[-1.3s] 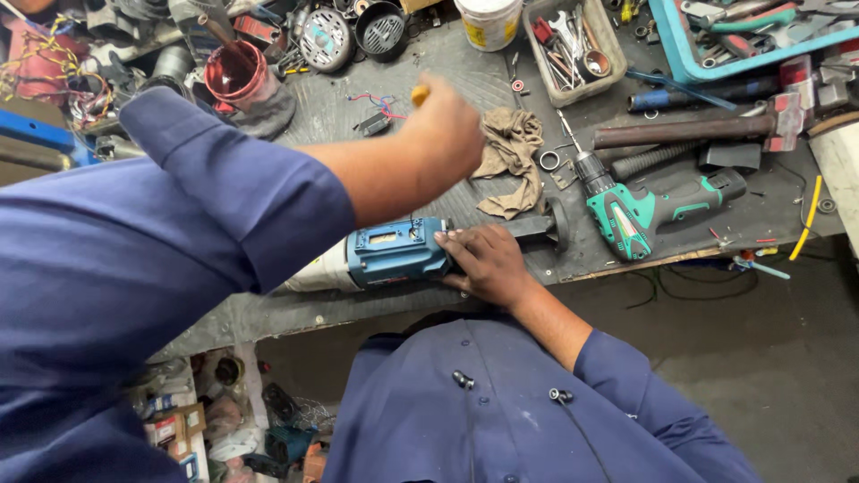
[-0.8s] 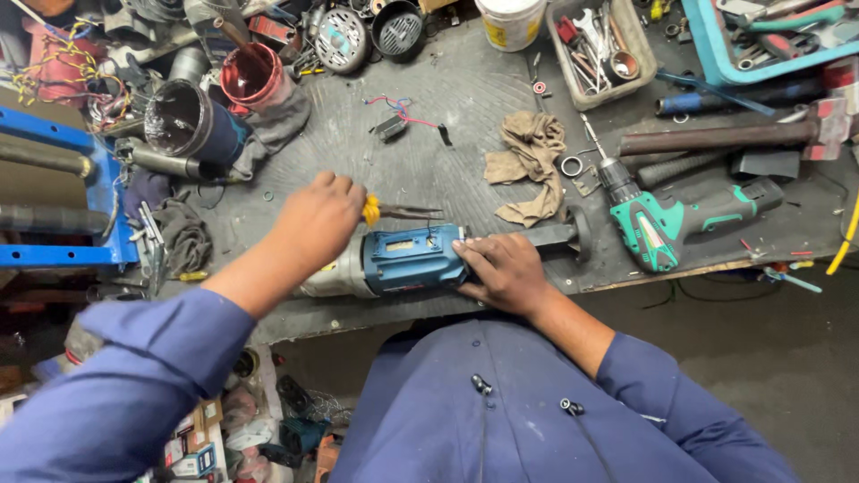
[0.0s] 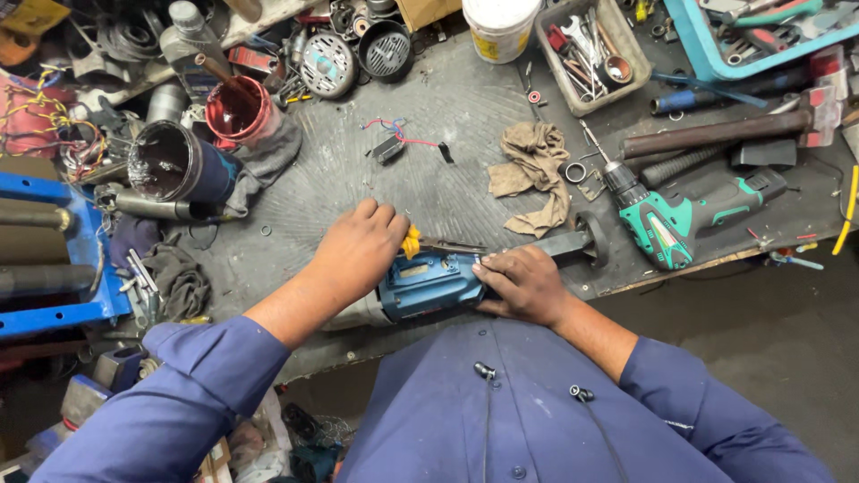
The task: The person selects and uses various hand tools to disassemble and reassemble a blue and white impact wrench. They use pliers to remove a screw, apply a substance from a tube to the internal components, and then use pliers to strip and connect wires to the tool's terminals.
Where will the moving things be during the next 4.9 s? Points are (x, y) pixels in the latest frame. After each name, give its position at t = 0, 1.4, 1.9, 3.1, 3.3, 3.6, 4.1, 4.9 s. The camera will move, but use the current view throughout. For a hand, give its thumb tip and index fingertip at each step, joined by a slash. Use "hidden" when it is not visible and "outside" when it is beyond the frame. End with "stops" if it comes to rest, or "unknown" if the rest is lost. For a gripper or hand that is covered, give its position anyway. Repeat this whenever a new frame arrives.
yellow-handled needle-nose pliers: (419, 241) (556, 172) (415, 234) (427, 229) (430, 231) (453, 234) (519, 201) (415, 229)
left hand: (390, 243)/(395, 230) (505, 148)/(494, 140) (385, 241)/(407, 211) (403, 217)/(403, 210) (411, 220)/(405, 214) (423, 226)/(418, 219) (517, 165)/(506, 160) (380, 242)/(401, 208)
right hand: (477, 302)/(477, 269) (372, 318)/(347, 294) (371, 318)/(344, 295) (374, 330)/(334, 289) (373, 318)/(337, 288) (367, 313)/(335, 290) (375, 320)/(339, 293) (375, 319)/(337, 297)

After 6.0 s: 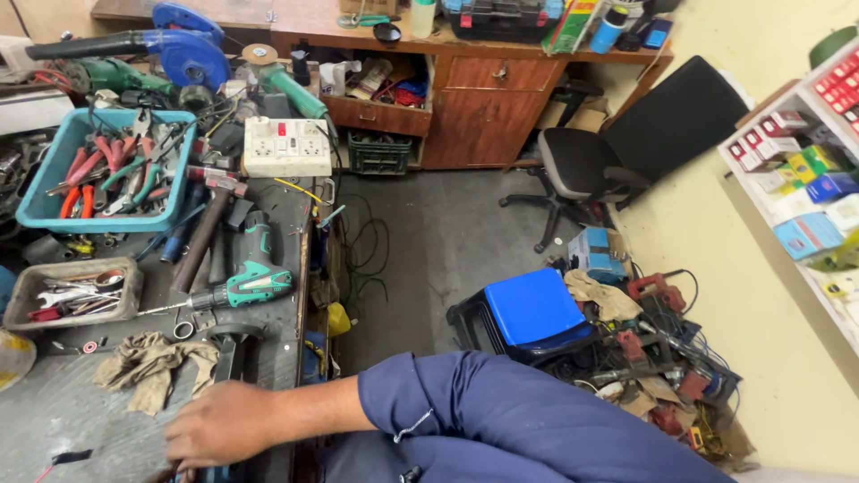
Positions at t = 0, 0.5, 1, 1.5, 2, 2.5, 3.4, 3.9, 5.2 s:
blue and white impact wrench: (215, 467) (229, 373) hidden hidden hidden hidden hidden hidden hidden
right hand: outside/(152, 463) (213, 448)/(212, 431) (435, 260)/(448, 263) (476, 136)/(471, 126) (516, 88)/(510, 96) (571, 84)/(564, 88) (616, 62)/(620, 62) (621, 30)/(622, 43) outside

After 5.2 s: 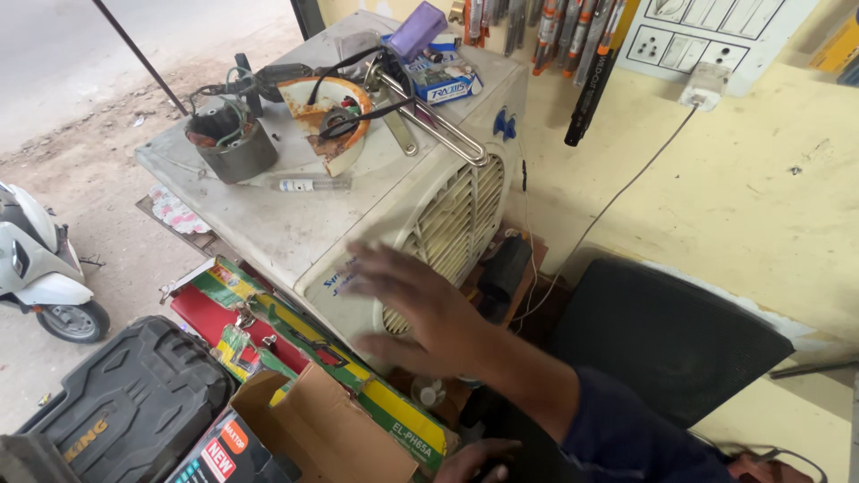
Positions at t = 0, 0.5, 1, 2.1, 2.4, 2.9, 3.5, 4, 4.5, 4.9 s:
left hand: (503, 461)/(510, 440) (505, 473)/(510, 464) outside unknown
right hand: (353, 340)/(346, 287) (417, 55)/(444, 53) (441, 39)/(464, 51) unknown

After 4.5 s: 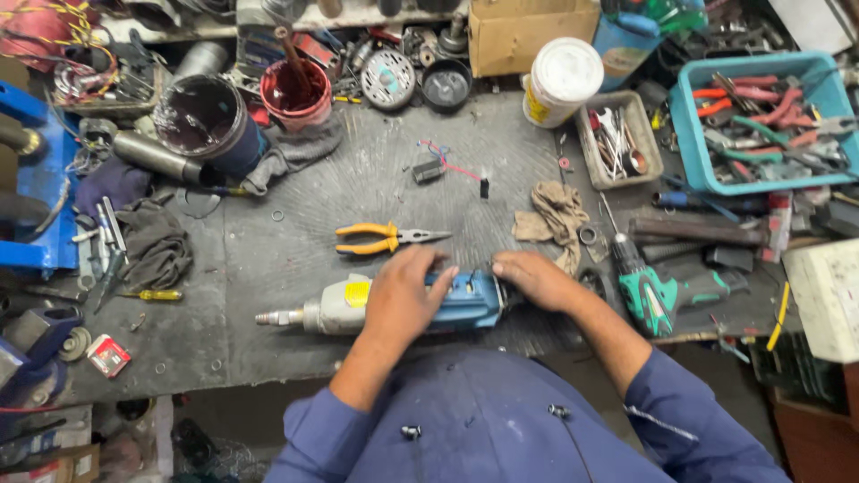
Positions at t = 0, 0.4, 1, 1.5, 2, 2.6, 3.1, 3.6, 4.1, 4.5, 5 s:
left hand: (457, 274)/(444, 261) (451, 272)/(442, 268) (446, 273)/(439, 269) (436, 270)/(430, 270) (435, 269)/(430, 269) (408, 273)/(398, 252) (381, 269)/(337, 247) (383, 269)/(348, 246) stops

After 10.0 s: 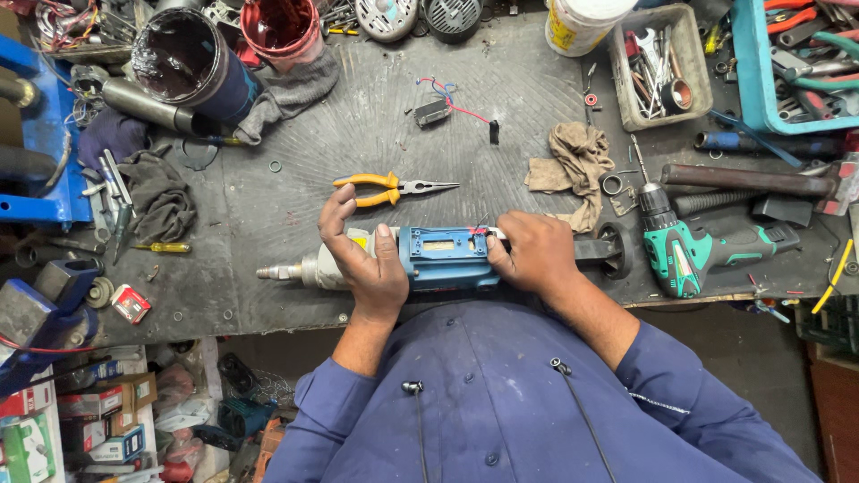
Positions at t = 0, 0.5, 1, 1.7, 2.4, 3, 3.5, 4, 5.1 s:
left hand: (382, 226)/(352, 202) (382, 228)/(352, 204) (384, 230)/(355, 205) (387, 230)/(364, 207) (388, 231)/(364, 208) (387, 230)/(363, 208) (387, 231)/(363, 209) (389, 235)/(365, 213) (379, 250)/(365, 216)

